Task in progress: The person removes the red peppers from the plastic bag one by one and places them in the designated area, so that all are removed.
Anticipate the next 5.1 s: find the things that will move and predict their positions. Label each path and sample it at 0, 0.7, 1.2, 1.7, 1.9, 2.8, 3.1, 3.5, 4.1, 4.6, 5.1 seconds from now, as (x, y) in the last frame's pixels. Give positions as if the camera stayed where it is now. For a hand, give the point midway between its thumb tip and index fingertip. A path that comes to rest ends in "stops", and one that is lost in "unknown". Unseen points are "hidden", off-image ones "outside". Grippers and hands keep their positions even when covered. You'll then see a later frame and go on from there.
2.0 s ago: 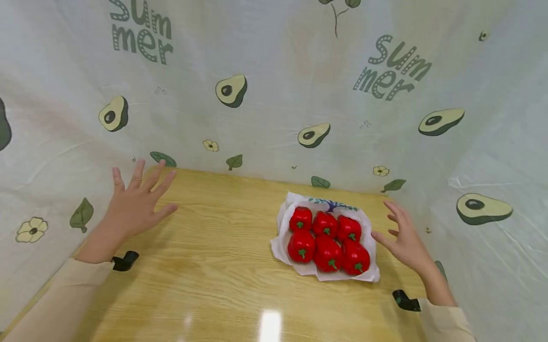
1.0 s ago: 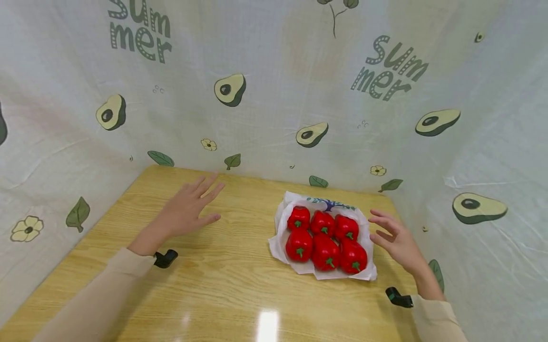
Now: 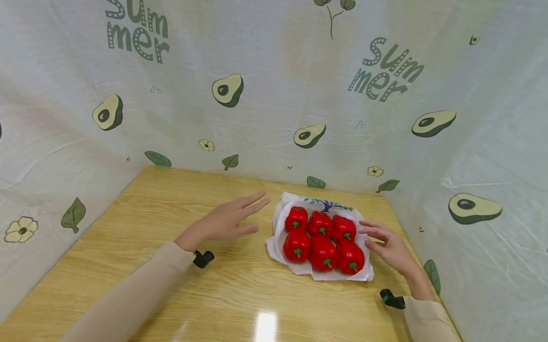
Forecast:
red bell pepper: (296, 246) (296, 246) (296, 246) (296, 246) (296, 246) (298, 247) (298, 247) (297, 247) (286, 238) (261, 214) (251, 205)
left hand: (264, 217) (285, 217) (300, 224) (304, 238) (304, 242) (304, 250) (304, 250) (304, 252) (291, 240) (265, 215) (255, 205)

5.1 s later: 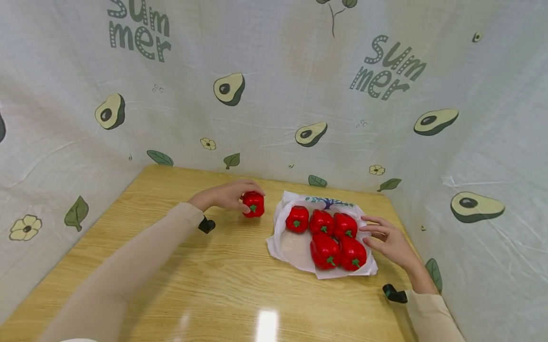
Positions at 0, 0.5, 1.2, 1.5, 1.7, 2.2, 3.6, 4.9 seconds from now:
left hand: (257, 204) (255, 202) (254, 201) (255, 201) (254, 200) (254, 198) (296, 228) (331, 255)

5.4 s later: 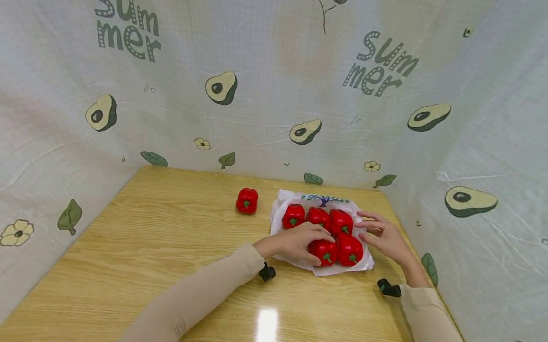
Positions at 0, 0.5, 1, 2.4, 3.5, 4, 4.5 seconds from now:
red bell pepper: (323, 252) (322, 251) (321, 251) (317, 253) (274, 221) (249, 207) (235, 200)
left hand: (330, 257) (330, 255) (330, 254) (325, 254) (277, 221) (252, 207) (236, 199)

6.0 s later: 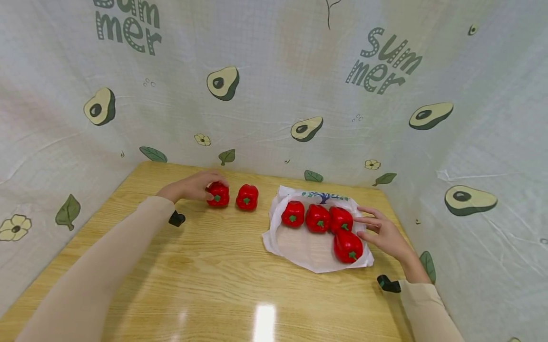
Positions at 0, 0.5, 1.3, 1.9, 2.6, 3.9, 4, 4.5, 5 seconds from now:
left hand: (219, 193) (219, 192) (225, 188) (257, 200) (298, 223) (351, 248) (354, 249) stops

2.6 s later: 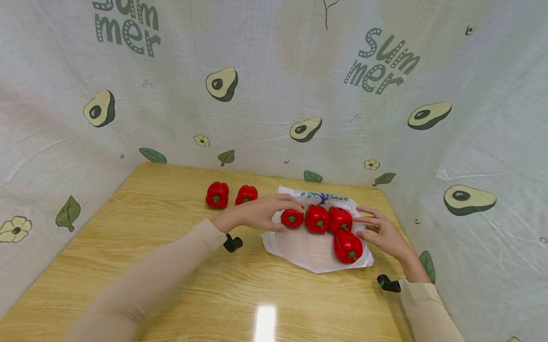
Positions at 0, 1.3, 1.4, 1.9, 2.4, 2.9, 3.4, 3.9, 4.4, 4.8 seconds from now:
red bell pepper: (348, 248) (348, 248) (348, 248) (349, 249) (349, 248) (337, 242) (321, 238) (286, 227) (253, 207) (231, 192)
left hand: (297, 223) (350, 248) (354, 249) (358, 252) (357, 250) (345, 244) (326, 238) (291, 228) (254, 209) (231, 194)

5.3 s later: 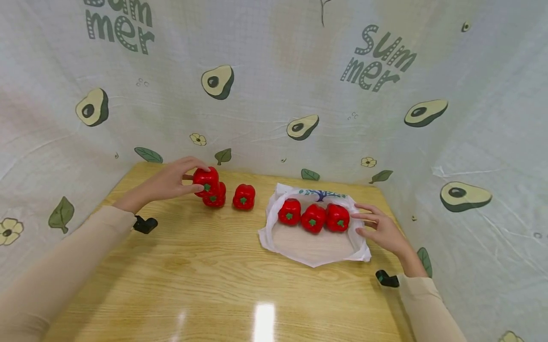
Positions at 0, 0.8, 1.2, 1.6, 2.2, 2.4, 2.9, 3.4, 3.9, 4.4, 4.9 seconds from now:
red bell pepper: (205, 181) (192, 181) (188, 185) (187, 189) (186, 194) stops
left hand: (204, 182) (189, 181) (187, 184) (187, 188) (185, 192) (183, 192) (182, 191) (182, 188) (197, 182) (232, 193) (262, 206)

